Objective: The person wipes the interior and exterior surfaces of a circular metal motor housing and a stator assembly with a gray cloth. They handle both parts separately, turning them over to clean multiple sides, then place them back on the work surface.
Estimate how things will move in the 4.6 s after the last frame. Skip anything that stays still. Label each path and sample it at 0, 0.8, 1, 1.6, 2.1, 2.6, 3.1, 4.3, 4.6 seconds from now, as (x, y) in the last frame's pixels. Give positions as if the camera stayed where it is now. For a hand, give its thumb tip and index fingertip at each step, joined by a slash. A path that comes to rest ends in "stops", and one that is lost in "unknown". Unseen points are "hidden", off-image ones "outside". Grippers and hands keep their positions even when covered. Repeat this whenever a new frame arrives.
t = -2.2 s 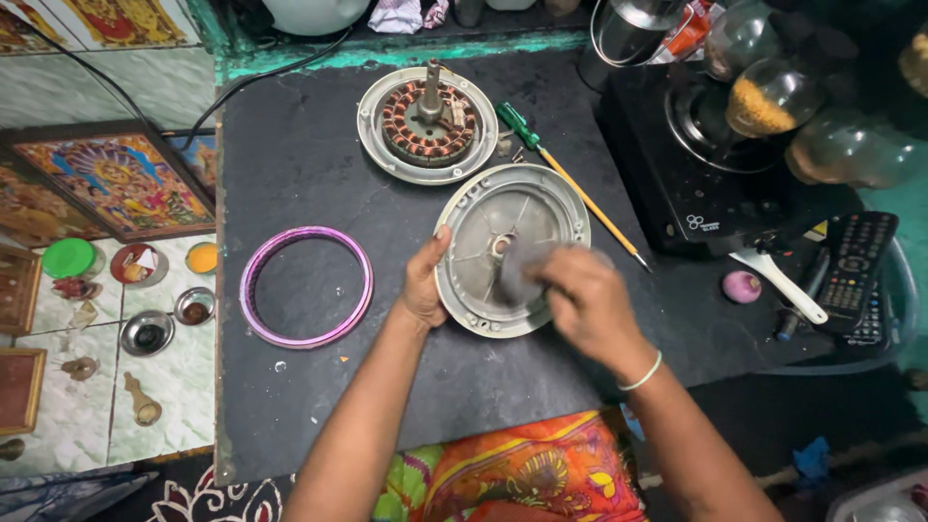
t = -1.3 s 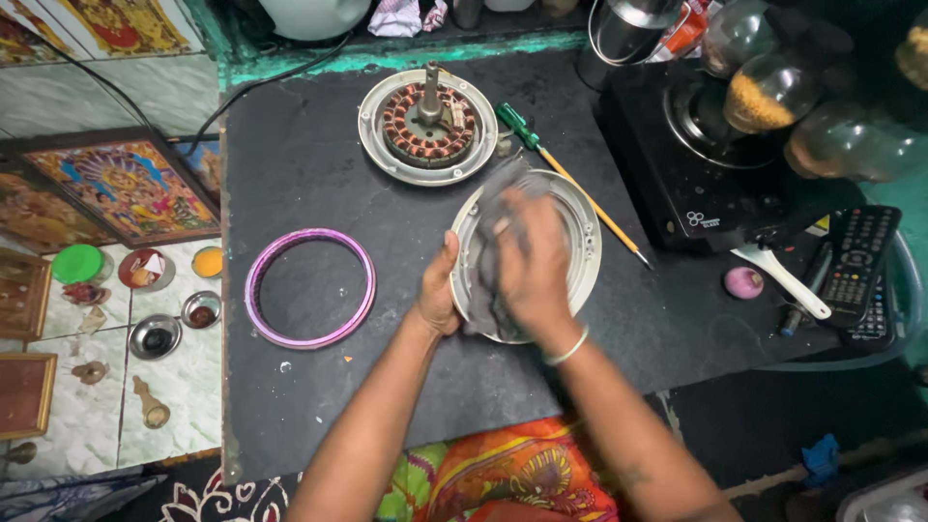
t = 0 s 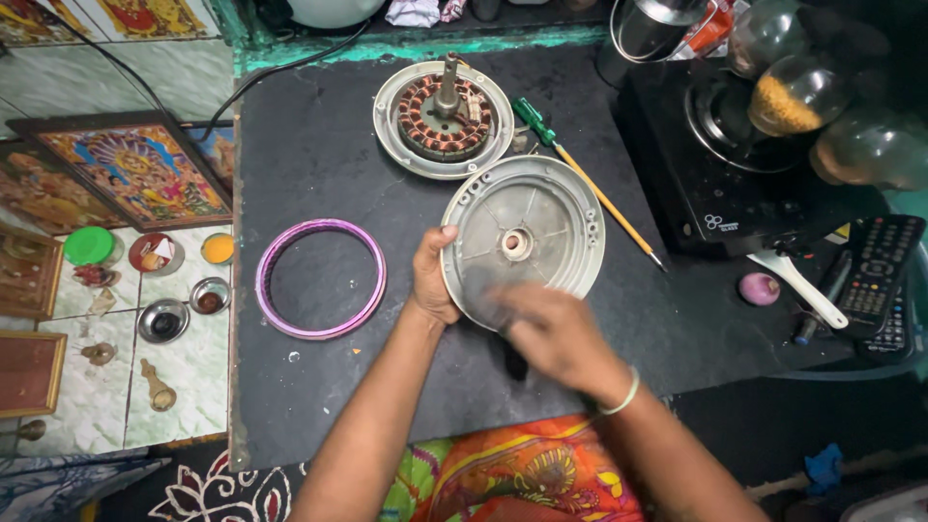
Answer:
round metal motor cover: (522, 244) (532, 255) (524, 255) (494, 224) (503, 218) (508, 224) (504, 225) (513, 231) (528, 249)
gray cloth: (489, 302) (521, 225) (551, 245) (525, 299) (578, 304) (611, 248) (538, 246) (540, 256) (486, 245)
left hand: (449, 230)/(500, 220) (479, 253)/(511, 230) (471, 251)/(501, 228) (436, 237)/(461, 201) (414, 223)/(457, 191) (436, 231)/(471, 205) (443, 237)/(470, 204) (442, 224)/(483, 206) (458, 229)/(497, 225)
right hand: (510, 316)/(494, 280) (518, 243)/(528, 190) (550, 213)/(558, 181) (529, 287)/(550, 290) (577, 264)/(580, 267) (632, 212)/(637, 225) (511, 291)/(529, 246) (556, 280)/(559, 246) (489, 264)/(493, 232)

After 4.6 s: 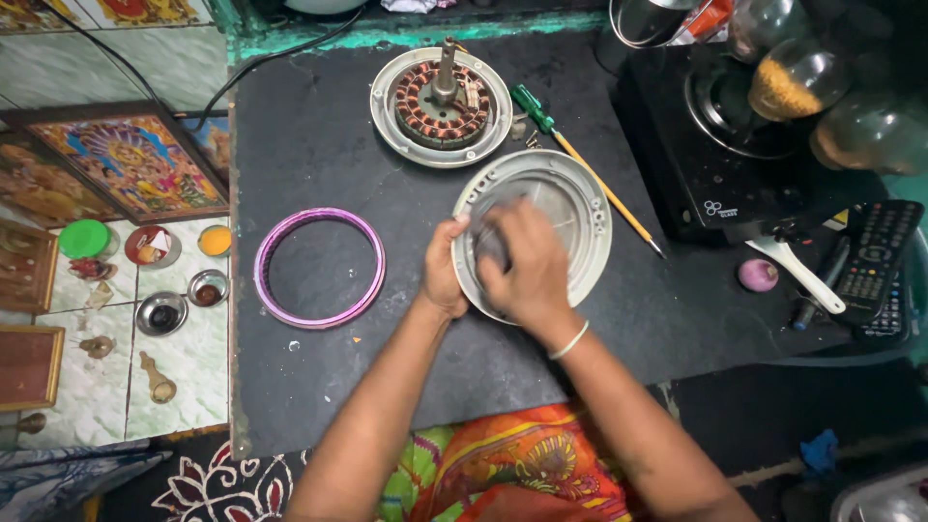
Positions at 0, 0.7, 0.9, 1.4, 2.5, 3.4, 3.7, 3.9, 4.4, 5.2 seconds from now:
round metal motor cover: (532, 236) (532, 234) (536, 233) (546, 239) (508, 219) (281, 122) (284, 130) stops
gray cloth: (490, 232) (551, 208) (518, 278) (575, 175) (545, 229) (518, 235) (517, 237) (517, 235) (515, 234) (525, 234)
left hand: (461, 216)/(500, 212) (478, 227)/(504, 205) (477, 227)/(503, 200) (489, 231)/(517, 218) (456, 231)/(476, 198) (219, 140)/(233, 120) (230, 147)/(243, 125) (249, 149)/(193, 144) (286, 133)/(208, 116) (470, 172)/(481, 145)
right hand: (493, 251)/(497, 219) (547, 242)/(549, 219) (534, 289)/(533, 257) (574, 207)/(582, 168) (554, 251)/(559, 229) (524, 223)/(515, 200) (523, 225)/(514, 204) (522, 225)/(511, 205) (524, 227)/(513, 207) (534, 225)/(525, 207)

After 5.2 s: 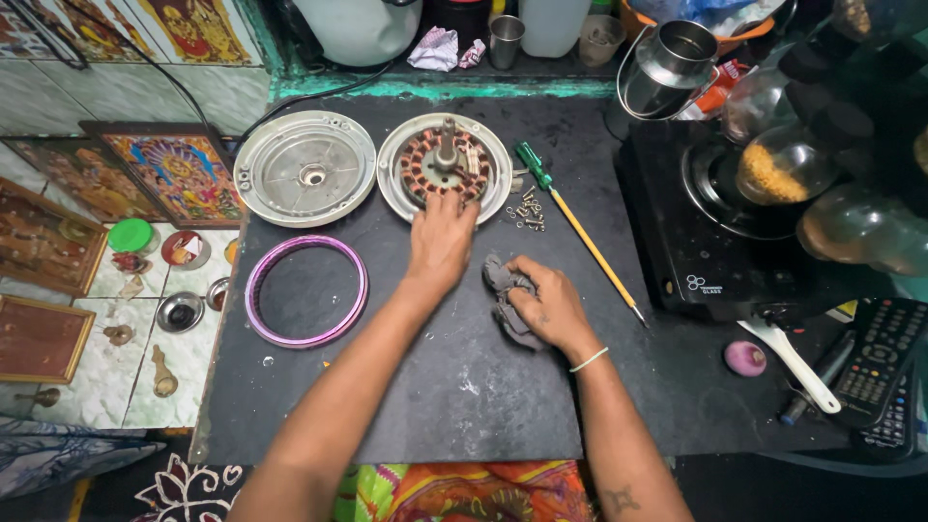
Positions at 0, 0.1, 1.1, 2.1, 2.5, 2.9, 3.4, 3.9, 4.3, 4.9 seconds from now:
copper-coil stator in metal housing: (444, 170) (446, 179) (447, 268) (444, 269) (446, 268) (444, 269) (447, 266) (448, 269) stops
gray cloth: (506, 299) (509, 298) (450, 210) (473, 213) (488, 321) (489, 208) (503, 280) (483, 271) (481, 241) (442, 231)
left hand: (463, 231)/(475, 207) (467, 240)/(476, 217) (467, 270)/(437, 207) (459, 277)/(445, 217) (461, 274)/(451, 213) (460, 276)/(447, 214) (463, 272)/(448, 214) (460, 275)/(445, 216) (457, 287)/(452, 229) (467, 270)/(432, 224)
right hand: (515, 292)/(509, 272) (517, 290)/(513, 270) (477, 239)/(466, 206) (469, 264)/(468, 234) (502, 318)/(502, 288) (496, 229)/(496, 205) (519, 288)/(521, 260) (503, 313)/(488, 284) (477, 264)/(494, 222) (448, 214)/(464, 227)

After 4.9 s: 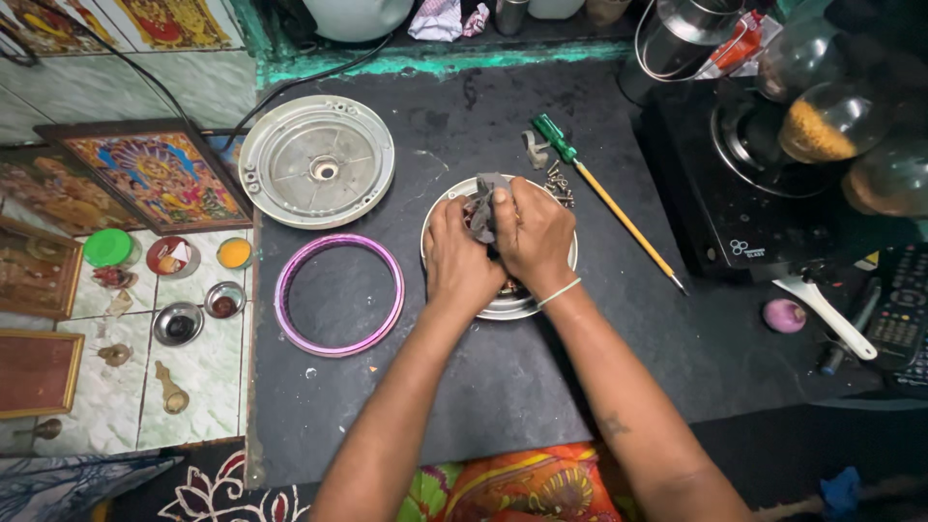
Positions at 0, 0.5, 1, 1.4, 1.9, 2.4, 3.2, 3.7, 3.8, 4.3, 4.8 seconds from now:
gray cloth: (487, 206) (595, 155) (520, 225) (519, 236) (546, 220) (524, 253) (524, 229) (566, 268) (597, 257) (574, 268) (571, 267)
left hand: (507, 244)/(466, 199) (517, 245)/(495, 201) (512, 259)/(491, 219) (504, 257)/(490, 218) (516, 250)/(486, 211) (512, 253)/(487, 222) (503, 258)/(498, 216) (493, 240)/(480, 234) (476, 223)/(471, 217) (470, 207)/(458, 205) (461, 205)/(450, 218)
right hand: (493, 188)/(508, 199) (588, 159)/(596, 141) (523, 233)/(516, 206) (529, 260)/(535, 238) (564, 247)/(555, 206) (542, 288)/(529, 255) (542, 253)/(528, 209) (586, 279)/(575, 260) (621, 269)/(608, 247) (594, 283)/(586, 259) (586, 277)/(588, 249)

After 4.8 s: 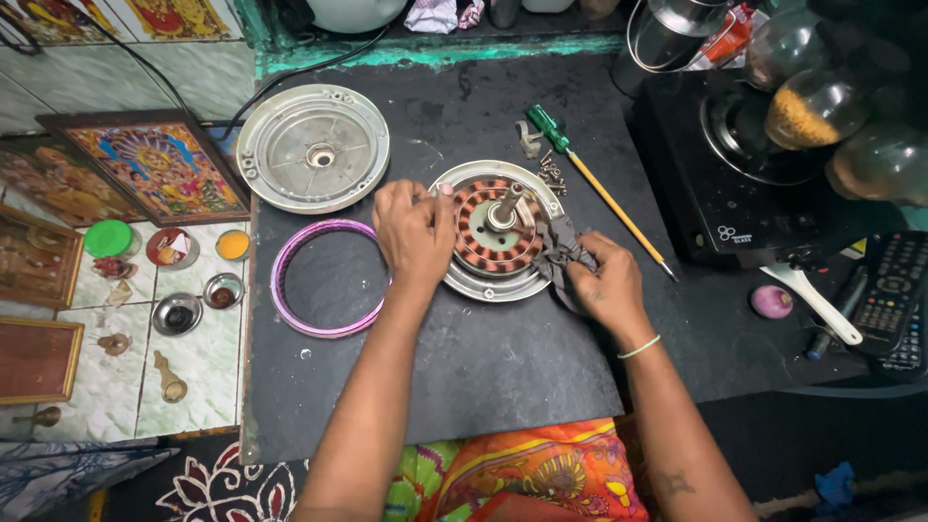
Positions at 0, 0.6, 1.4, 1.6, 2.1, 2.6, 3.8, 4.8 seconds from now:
gray cloth: (560, 255) (572, 200) (567, 278) (551, 224) (524, 218) (516, 244) (448, 283) (473, 291)
left hand: (451, 193)/(441, 206) (465, 210)/(466, 189) (461, 211)/(463, 189) (461, 211)/(463, 187) (461, 214)/(465, 191) (459, 211)/(464, 192) (460, 212)/(460, 189) (445, 207)/(456, 197)
right hand: (575, 264)/(577, 237) (589, 215)/(590, 193) (612, 280)/(592, 239) (587, 269)/(570, 214) (538, 236)/(512, 198) (546, 294)/(511, 252) (487, 313)/(452, 278) (516, 314)/(476, 285)

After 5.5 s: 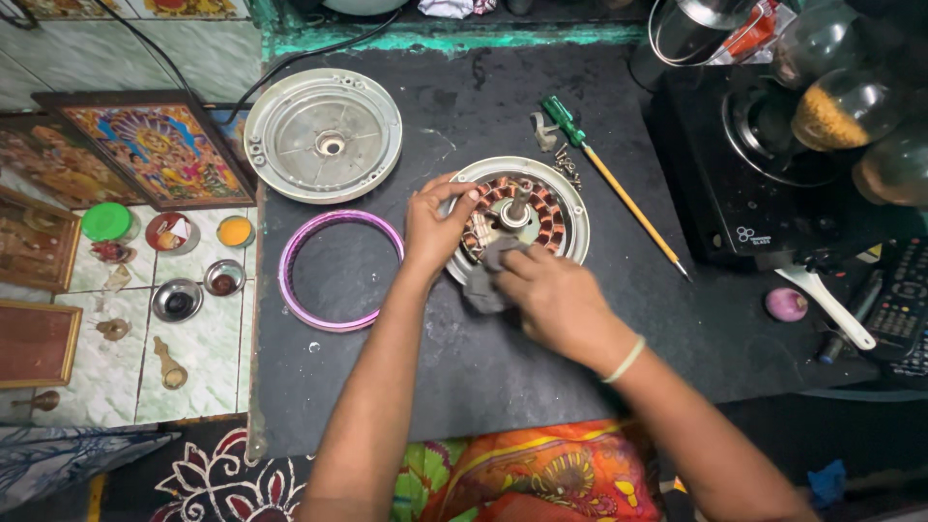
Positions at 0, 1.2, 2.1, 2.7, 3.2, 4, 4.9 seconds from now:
gray cloth: (490, 276) (515, 196) (562, 181) (552, 204) (526, 189) (602, 157) (538, 175)
right hand: (531, 312)/(507, 280) (504, 231)/(508, 193) (541, 183)/(550, 156) (574, 197)/(557, 163) (500, 201)/(516, 182) (567, 176)/(589, 148) (542, 217)/(539, 186)

